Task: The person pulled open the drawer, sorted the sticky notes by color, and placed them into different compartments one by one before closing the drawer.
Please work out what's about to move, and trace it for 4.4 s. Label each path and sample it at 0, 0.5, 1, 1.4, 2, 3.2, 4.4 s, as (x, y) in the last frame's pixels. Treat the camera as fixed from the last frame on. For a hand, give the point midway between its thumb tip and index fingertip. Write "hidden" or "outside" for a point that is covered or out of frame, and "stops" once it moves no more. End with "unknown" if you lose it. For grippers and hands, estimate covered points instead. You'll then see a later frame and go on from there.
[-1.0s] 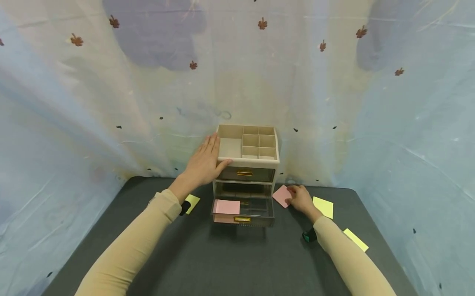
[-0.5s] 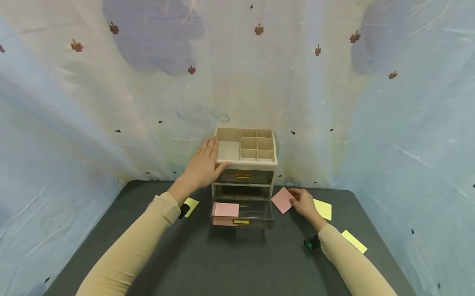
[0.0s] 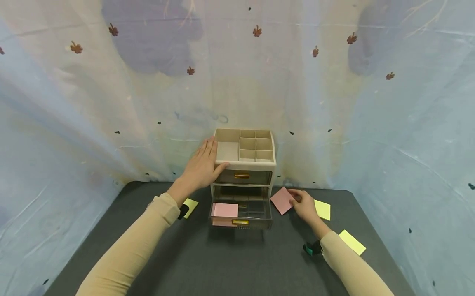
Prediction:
pink sticky note pad: (283, 200) (285, 198) (289, 193) (290, 191) (287, 189) (262, 196) (252, 210)
right hand: (287, 196) (290, 194) (296, 190) (298, 188) (295, 186) (267, 192) (250, 204)

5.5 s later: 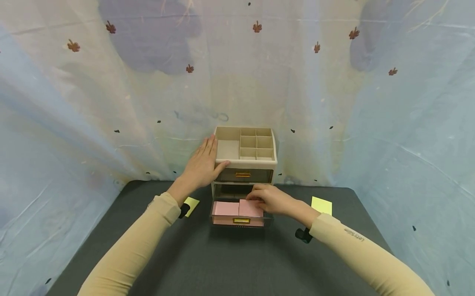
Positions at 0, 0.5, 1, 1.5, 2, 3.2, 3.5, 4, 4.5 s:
right hand: (247, 204) (247, 204) (248, 206) (246, 206) (243, 197) (267, 152) unknown

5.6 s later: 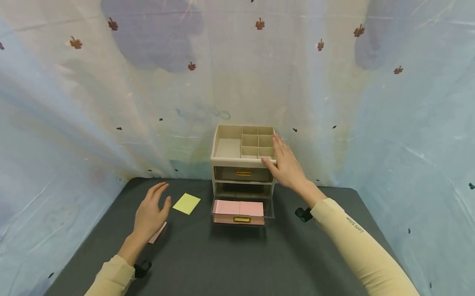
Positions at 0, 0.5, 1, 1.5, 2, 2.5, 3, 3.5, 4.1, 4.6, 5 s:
pink sticky note pad: (155, 234) (155, 234) (155, 234) (152, 228) (153, 228) (152, 228) (151, 230) (152, 231) (156, 233) (162, 230) (174, 220)
left hand: (165, 191) (149, 202) (147, 213) (149, 223) (149, 227) (149, 227) (147, 225) (146, 221) (148, 221) (151, 217) (157, 207)

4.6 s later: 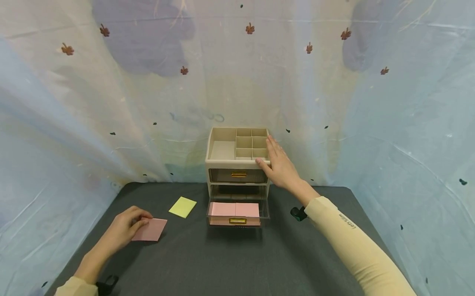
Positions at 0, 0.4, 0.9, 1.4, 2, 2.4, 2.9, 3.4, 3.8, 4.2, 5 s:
pink sticky note pad: (150, 229) (161, 219) (172, 207) (184, 197) (211, 194) (228, 197) (242, 205) (251, 207) stops
left hand: (146, 221) (152, 211) (159, 199) (171, 189) (199, 186) (219, 190) (236, 197) (245, 201) (247, 203) (246, 203) (245, 207)

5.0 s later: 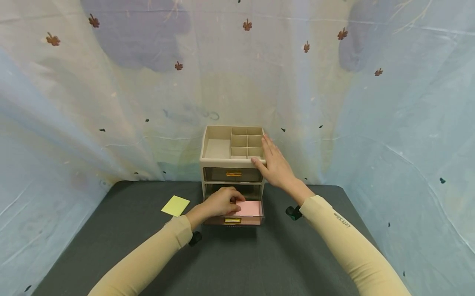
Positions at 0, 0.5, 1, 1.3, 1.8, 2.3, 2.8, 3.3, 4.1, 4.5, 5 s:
left hand: (240, 207) (240, 207) (241, 203) (240, 198) (234, 194) (232, 207) (235, 230) (232, 232) (230, 225) (229, 223) (230, 221)

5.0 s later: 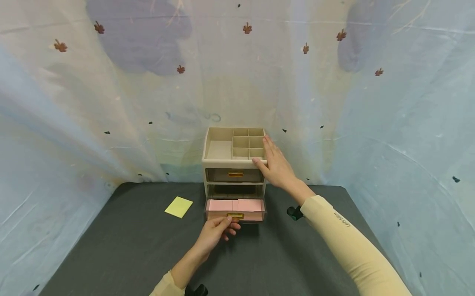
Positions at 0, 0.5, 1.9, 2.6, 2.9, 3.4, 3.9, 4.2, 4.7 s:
pink sticky note pad: (249, 206) (249, 202) (249, 195) hidden hidden hidden hidden hidden hidden
clear drawer with gold handle: (235, 210) (235, 206) (235, 194) stops
left hand: (232, 221) (232, 216) (233, 199) (232, 194) (232, 193) (232, 193) (231, 198) (230, 207) (230, 208)

